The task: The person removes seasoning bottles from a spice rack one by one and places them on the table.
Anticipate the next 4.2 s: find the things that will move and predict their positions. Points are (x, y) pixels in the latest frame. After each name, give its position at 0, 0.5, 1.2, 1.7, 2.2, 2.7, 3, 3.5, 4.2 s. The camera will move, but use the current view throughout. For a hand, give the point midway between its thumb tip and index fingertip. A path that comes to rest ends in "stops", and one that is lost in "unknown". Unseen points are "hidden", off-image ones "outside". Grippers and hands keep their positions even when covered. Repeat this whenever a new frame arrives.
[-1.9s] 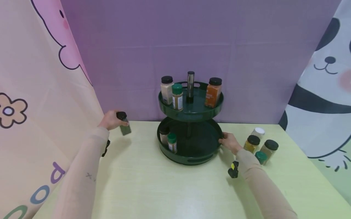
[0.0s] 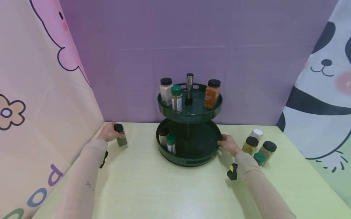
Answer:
left hand: (123, 130) (123, 133) (123, 134) (123, 134) (122, 134) (123, 132) (125, 126) (139, 121) (156, 128)

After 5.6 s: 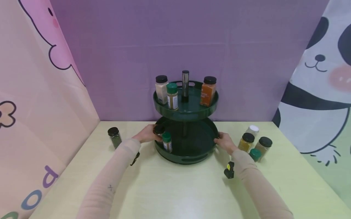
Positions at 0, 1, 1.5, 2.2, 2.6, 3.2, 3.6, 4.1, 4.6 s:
black-capped jar of greyish seasoning: (159, 134) (159, 133) (159, 129) (159, 125) (156, 124) (151, 124) (149, 124) (146, 124) (139, 125)
left hand: (163, 136) (163, 136) (163, 127) (162, 124) (159, 124) (154, 124) (152, 124) (148, 123) (142, 125)

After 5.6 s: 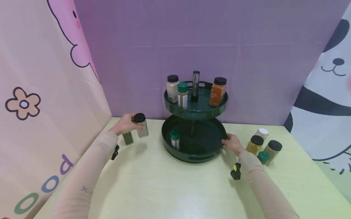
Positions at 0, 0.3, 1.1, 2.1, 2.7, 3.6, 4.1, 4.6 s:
black-capped jar of greyish seasoning: (141, 125) (140, 127) (134, 132) (132, 140) (130, 143) stops
left hand: (144, 124) (143, 125) (136, 131) (133, 136) (133, 140) stops

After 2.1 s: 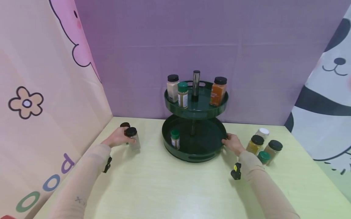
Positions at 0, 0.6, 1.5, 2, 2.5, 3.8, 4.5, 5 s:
left hand: (134, 135) (134, 139) (133, 141) (134, 141) (133, 140) (173, 131) (180, 135) (179, 135)

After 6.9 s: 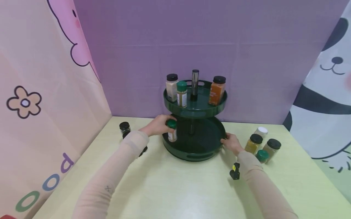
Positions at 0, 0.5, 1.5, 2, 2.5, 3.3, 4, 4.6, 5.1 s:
small green-capped spice bottle: (172, 131) (166, 130) (153, 130) (149, 131) (147, 133) (147, 135) (147, 136) (147, 136) (148, 140)
left hand: (177, 126) (171, 125) (157, 125) (152, 126) (151, 129) (150, 132) (150, 132) (152, 131) (155, 123)

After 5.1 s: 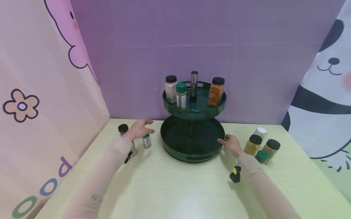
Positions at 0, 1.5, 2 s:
left hand: (155, 125) (166, 96) unknown

